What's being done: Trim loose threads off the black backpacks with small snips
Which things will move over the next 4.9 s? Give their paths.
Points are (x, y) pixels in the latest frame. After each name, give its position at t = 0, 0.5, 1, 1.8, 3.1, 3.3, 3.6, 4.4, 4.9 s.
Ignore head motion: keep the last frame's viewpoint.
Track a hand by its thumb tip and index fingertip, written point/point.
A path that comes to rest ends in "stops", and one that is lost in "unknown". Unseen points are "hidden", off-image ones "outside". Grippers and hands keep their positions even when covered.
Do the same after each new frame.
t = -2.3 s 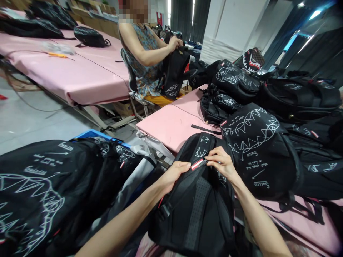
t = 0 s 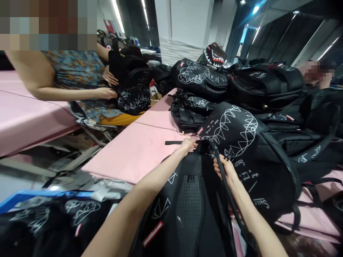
black backpack with white scribbles on its straps: (188, 211) (190, 200) (187, 225) outside outside outside outside outside (196, 253)
small dark thread snips: hidden (221, 156) (208, 206) (259, 175) hidden hidden hidden (312, 211) outside
left hand: (200, 138)/(201, 140) (206, 141)/(208, 140) (209, 128)/(204, 134) (246, 169)/(244, 163) (243, 175)/(235, 177) (244, 176)/(236, 178) (250, 167)/(240, 176) (301, 221)/(297, 210) (238, 146)/(222, 152)
right hand: (217, 156)/(217, 158) (214, 153)/(211, 154) (211, 198)/(195, 190) (249, 177)/(254, 185) (255, 191)/(251, 186) (253, 190)/(250, 186) (291, 198)/(281, 188) (305, 228)/(281, 196) outside

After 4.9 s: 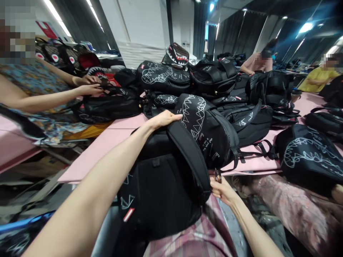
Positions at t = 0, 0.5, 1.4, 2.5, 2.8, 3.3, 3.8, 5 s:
black backpack with white scribbles on its straps: (162, 183) (159, 183) (161, 180) (165, 184) (164, 184) (167, 187) stops
small dark thread snips: (218, 175) (214, 173) (211, 161) (199, 157) (202, 173) (212, 162) (212, 164) (219, 166)
left hand: (183, 117)/(177, 125) (176, 116)/(172, 124) (196, 157)/(194, 157) (193, 171)/(192, 179) (186, 165)/(186, 175) (200, 173)/(198, 170) (200, 173)/(194, 164) (201, 179)/(200, 166)
right hand: (210, 184)/(215, 187) (206, 180)/(212, 183) (200, 166)/(201, 163) (191, 156)/(189, 162) (194, 171)/(197, 171) (202, 169)/(204, 170) (202, 170)/(206, 174) (207, 169)/(205, 171)

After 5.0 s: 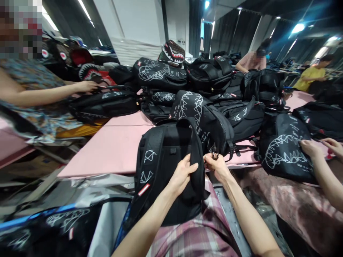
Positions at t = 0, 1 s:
small dark thread snips: (214, 154) (196, 136)
left hand: (199, 165)/(197, 155) (129, 180)/(135, 178)
right hand: (203, 157)/(202, 159) (187, 139)/(193, 140)

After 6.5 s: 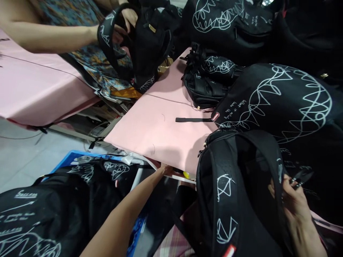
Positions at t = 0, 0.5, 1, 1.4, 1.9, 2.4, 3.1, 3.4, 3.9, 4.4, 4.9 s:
black backpack with white scribbles on its straps: hidden (262, 235) outside outside outside outside outside outside outside outside outside
small dark thread snips: hidden (303, 185) (299, 194) (309, 219) outside outside outside outside outside outside outside
small white sticker: hidden hidden (155, 173) (338, 253) (301, 183) (298, 183) (268, 231) outside outside hidden hidden

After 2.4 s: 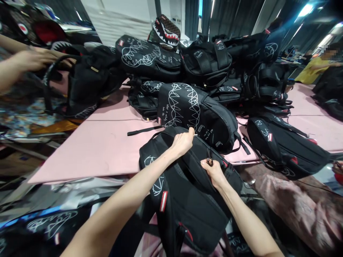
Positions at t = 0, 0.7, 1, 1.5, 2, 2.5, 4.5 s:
black backpack with white scribbles on its straps: (189, 189) (196, 195) (197, 196) (197, 197) (195, 197) (192, 195) (168, 173)
small dark thread snips: (210, 159) (199, 164) (202, 164) (201, 164) (212, 158) (212, 173) hidden
small white sticker: (195, 134) (184, 161) (190, 170) (173, 174) hidden hidden hidden
left hand: (191, 138)/(193, 135) (182, 165)/(182, 165) (188, 175)/(189, 175) (172, 181)/(171, 182) (189, 160)/(188, 161) (187, 155)/(186, 162) unknown
right hand: (201, 163)/(203, 167) (196, 171)/(195, 170) (197, 169)/(196, 169) (193, 169)/(195, 160) (202, 162)/(201, 162) (207, 173)/(206, 175) (215, 194)/(217, 197)

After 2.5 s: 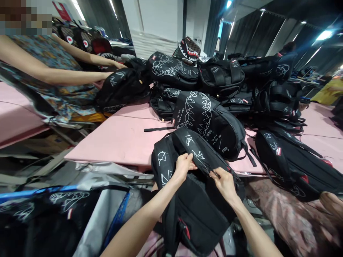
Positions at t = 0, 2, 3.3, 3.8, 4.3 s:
black backpack with white scribbles on its straps: (196, 190) (177, 167) (180, 138) (180, 141) (165, 190)
small dark thread snips: (215, 173) hidden hidden hidden (168, 151)
right hand: (211, 172)/(210, 175) (217, 195)/(218, 198) (173, 123)/(173, 123) (172, 125)/(171, 127) (157, 153)/(166, 156)

